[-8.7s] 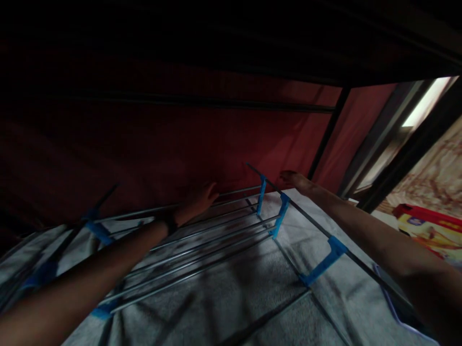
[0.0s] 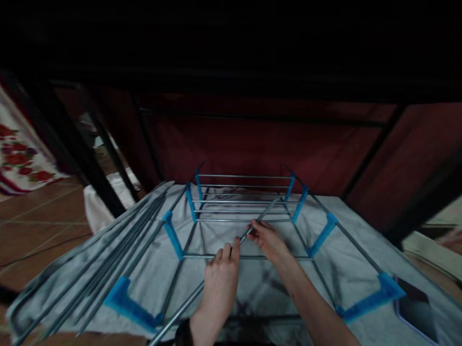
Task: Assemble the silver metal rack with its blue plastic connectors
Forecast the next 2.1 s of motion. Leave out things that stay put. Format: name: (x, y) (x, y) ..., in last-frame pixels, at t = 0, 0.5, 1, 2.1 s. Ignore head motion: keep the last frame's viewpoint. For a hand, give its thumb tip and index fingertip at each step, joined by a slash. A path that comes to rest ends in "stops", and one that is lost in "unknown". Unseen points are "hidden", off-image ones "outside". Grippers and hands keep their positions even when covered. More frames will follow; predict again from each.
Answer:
silver metal rod: (237, 244) (245, 225) (231, 197) (236, 197)
left hand: (226, 259)/(235, 240) (265, 216)/(267, 209) (271, 197)/(274, 194) (266, 198)/(272, 193)

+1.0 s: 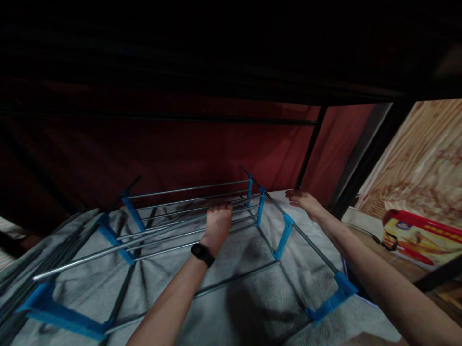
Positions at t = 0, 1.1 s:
silver metal rod: (173, 225) (183, 221)
right hand: (289, 199)/(286, 195) (263, 195)/(262, 193)

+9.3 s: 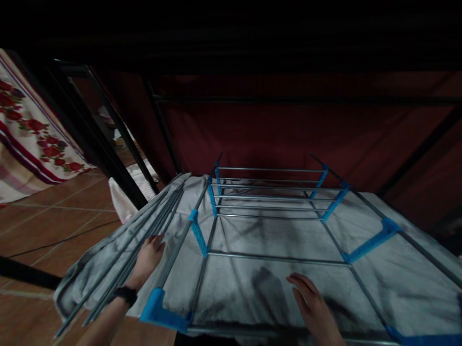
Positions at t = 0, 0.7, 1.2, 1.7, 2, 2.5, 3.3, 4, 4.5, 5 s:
silver metal rod: hidden hidden hidden (294, 286) (295, 269) (285, 271) (274, 284) stops
silver metal rod: hidden hidden hidden hidden hidden hidden hidden (144, 246) (132, 237) (175, 255)
right hand: (297, 291)/(288, 281) (296, 313)/(286, 297) (302, 278)/(294, 260) (341, 269)/(330, 271) (342, 261)/(332, 261) (335, 265)/(332, 269) (323, 303)/(317, 293) (286, 304)/(279, 295) unknown

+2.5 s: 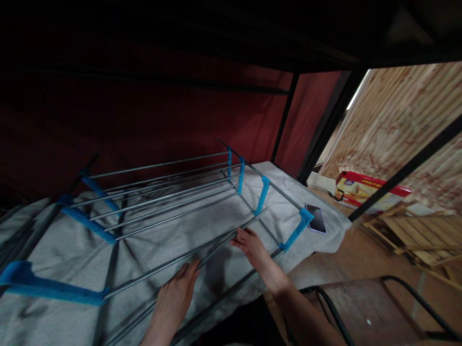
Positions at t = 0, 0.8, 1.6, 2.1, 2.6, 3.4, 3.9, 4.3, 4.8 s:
silver metal rod: (206, 259) (201, 276) (193, 282) stops
silver metal rod: hidden hidden outside outside outside (190, 292) (189, 273) (185, 264) (180, 253)
left hand: (194, 273)/(198, 263) (188, 312)/(199, 288) outside outside unknown
right hand: (238, 230)/(239, 234) (240, 263)/(237, 258) (217, 285)/(212, 281) unknown

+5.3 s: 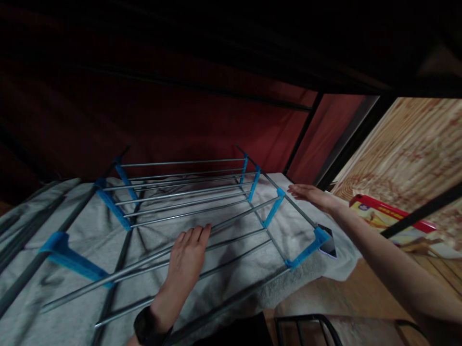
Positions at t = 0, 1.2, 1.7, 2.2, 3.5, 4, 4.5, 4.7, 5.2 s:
silver metal rod: (188, 242) (180, 223) (193, 221) (206, 219) (206, 221) (208, 220) (205, 221) (205, 220) (193, 221)
left hand: (196, 242)/(209, 227) (221, 217)/(227, 212) unknown
right hand: (292, 187)/(288, 188) (279, 193)/(276, 196) (212, 208)/(199, 202) (117, 248)/(106, 252) (73, 261)/(74, 249) (75, 259)/(82, 259) (101, 254)/(109, 245) (119, 250)/(132, 245) (110, 250)/(125, 242)

